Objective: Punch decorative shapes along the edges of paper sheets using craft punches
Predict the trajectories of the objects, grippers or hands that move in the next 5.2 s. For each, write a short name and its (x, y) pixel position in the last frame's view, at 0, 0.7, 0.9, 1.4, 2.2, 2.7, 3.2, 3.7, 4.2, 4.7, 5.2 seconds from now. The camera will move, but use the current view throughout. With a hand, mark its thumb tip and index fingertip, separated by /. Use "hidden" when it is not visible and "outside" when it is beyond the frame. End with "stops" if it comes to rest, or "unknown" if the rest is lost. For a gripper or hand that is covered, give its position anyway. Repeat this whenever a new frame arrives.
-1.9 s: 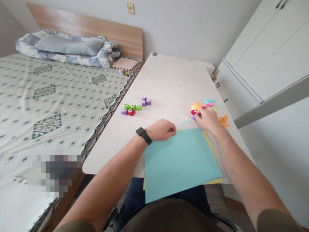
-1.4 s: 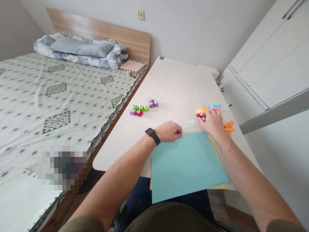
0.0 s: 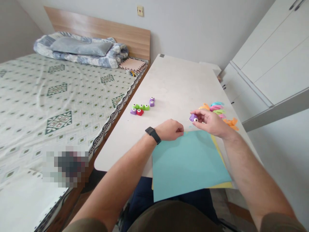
purple craft punch: (194, 118) (196, 131) (195, 131) (194, 132) (194, 132) (195, 132) (194, 133) (193, 133) (192, 133) (192, 134) (194, 129)
left hand: (182, 134)/(182, 135) (184, 134)/(185, 135) (184, 133)/(185, 136) (184, 133)/(186, 135) (185, 133)/(188, 134) (185, 133)/(187, 135) (194, 140)/(190, 130) (196, 141)/(192, 129) (196, 143)/(191, 132) (196, 142)/(190, 133) (191, 141)/(189, 128)
right hand: (193, 124)/(191, 113) (198, 135)/(192, 127) (196, 136)/(190, 126) (195, 137)/(189, 128) (195, 138)/(191, 131) (194, 138)/(191, 132) (192, 137)/(190, 133) (193, 137)/(189, 132) (192, 138)/(190, 135) (191, 138)/(189, 135) (193, 136)/(190, 129)

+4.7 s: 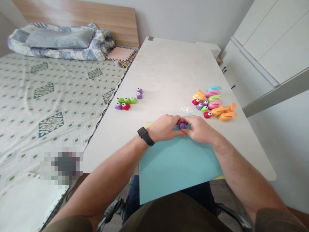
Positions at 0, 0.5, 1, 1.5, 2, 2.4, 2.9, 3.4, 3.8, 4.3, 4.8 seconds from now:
purple craft punch: (182, 126) (185, 121) (191, 111) (192, 111) (191, 111) (199, 105) (197, 111) (200, 109) stops
purple craft punch: (140, 95) (140, 95) (140, 95) (140, 95) (140, 95) (140, 95) (140, 95) (140, 95) (140, 95) (138, 95) (158, 93)
left hand: (187, 135)/(181, 125) (181, 134)/(180, 119) (174, 127)/(177, 122) (174, 128)/(177, 122) (174, 128)/(177, 122) (174, 127)/(176, 124) (173, 128)/(176, 126) (172, 128)/(175, 126) (171, 127)/(174, 125) (172, 127)/(178, 121) (171, 127)/(174, 125)
right hand: (182, 131)/(179, 127) (184, 128)/(180, 121) (191, 112)/(189, 109) (195, 107)/(189, 110) (193, 108)/(189, 109) (198, 106)/(200, 102) (197, 112)/(198, 111) (194, 110)/(198, 104) (155, 102)/(155, 96) (136, 97)/(137, 95) (155, 95)/(159, 92)

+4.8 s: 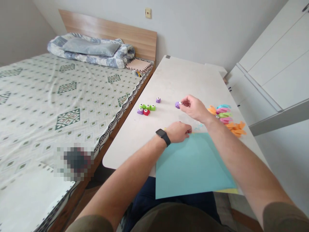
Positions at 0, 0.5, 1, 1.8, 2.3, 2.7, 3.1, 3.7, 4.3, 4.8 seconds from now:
purple craft punch: (178, 104) (205, 126) (203, 129) (202, 131) (201, 133) (201, 133) stops
left hand: (188, 136)/(190, 133) (188, 134)/(191, 133) (191, 133)/(192, 133) (192, 133)/(193, 134) (192, 133)/(194, 133) (192, 133)/(194, 133) (192, 133)/(194, 134) (192, 133)/(194, 134) (203, 146)/(200, 131) (204, 144)/(199, 134)
right hand: (179, 106)/(181, 104) (207, 131)/(203, 122) (205, 135)/(200, 126) (205, 136)/(200, 127) (204, 139)/(198, 129) (202, 138)/(198, 129) (202, 139)/(198, 133) stops

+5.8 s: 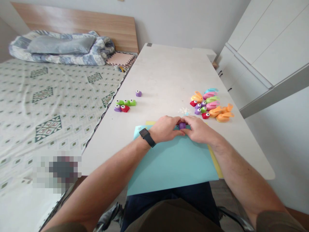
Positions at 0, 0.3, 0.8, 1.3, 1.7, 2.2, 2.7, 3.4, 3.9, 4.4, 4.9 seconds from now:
purple craft punch: (182, 126) (182, 126) (184, 123) (188, 114) (190, 111) (188, 114) (187, 114) (186, 114) (187, 113) (196, 105) (190, 100)
left hand: (185, 134)/(182, 125) (185, 134)/(182, 125) (180, 132)/(178, 121) (174, 125)/(176, 124) (174, 126)/(176, 124) (175, 126)/(184, 118) (176, 127)/(183, 118) (176, 127)/(184, 120) (176, 128)/(181, 120) (175, 128)/(176, 127) (175, 128)/(175, 127)
right hand: (182, 131)/(179, 126) (182, 131)/(179, 126) (183, 128)/(181, 123) (187, 118)/(185, 112) (193, 109)/(188, 110) (191, 111)/(185, 114) (190, 111)/(185, 115) (189, 112)/(184, 116) (191, 110)/(186, 115) (195, 107)/(194, 103) (190, 101)/(190, 99)

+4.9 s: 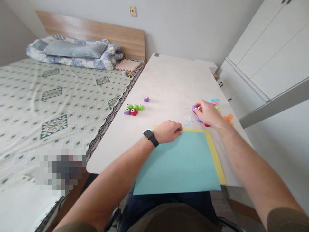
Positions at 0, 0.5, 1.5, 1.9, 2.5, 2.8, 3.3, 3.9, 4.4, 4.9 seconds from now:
purple craft punch: (147, 99) (147, 99) (145, 99) (150, 94) (193, 123) (194, 127) (192, 128) (193, 126) (192, 129) (192, 130)
right hand: (194, 109)/(195, 107) (191, 108)/(191, 108) (144, 101)/(145, 97) (148, 94)/(150, 93) (192, 130)/(190, 120) (194, 132)/(190, 122) (193, 134)/(187, 124) (193, 131)/(189, 121) (192, 135)/(186, 126) (191, 135)/(185, 124)

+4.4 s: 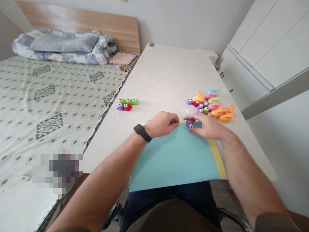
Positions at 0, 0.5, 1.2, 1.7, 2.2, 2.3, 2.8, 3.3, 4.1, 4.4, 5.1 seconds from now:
purple craft punch: (190, 123) (189, 123) (189, 124) (189, 124) (190, 124) (190, 124) (191, 124) (191, 125) (194, 117) (194, 112) (192, 114)
left hand: (177, 125)/(179, 125) (177, 124)/(179, 125) (177, 125)/(179, 125) (177, 125)/(179, 125) (186, 129)/(184, 118) (191, 133)/(186, 119) (194, 135)/(188, 123) (193, 134)/(188, 123) (183, 128)/(182, 121) (182, 128)/(183, 122) (183, 128)/(188, 117)
right hand: (190, 129)/(183, 119) (189, 130)/(183, 118) (189, 130)/(185, 122) (188, 130)/(185, 124) (188, 129)/(185, 125) (189, 129)/(185, 125) (189, 131)/(184, 126) (188, 131)/(185, 126) (191, 123)/(187, 115) (195, 111)/(190, 111) (195, 109)/(189, 114)

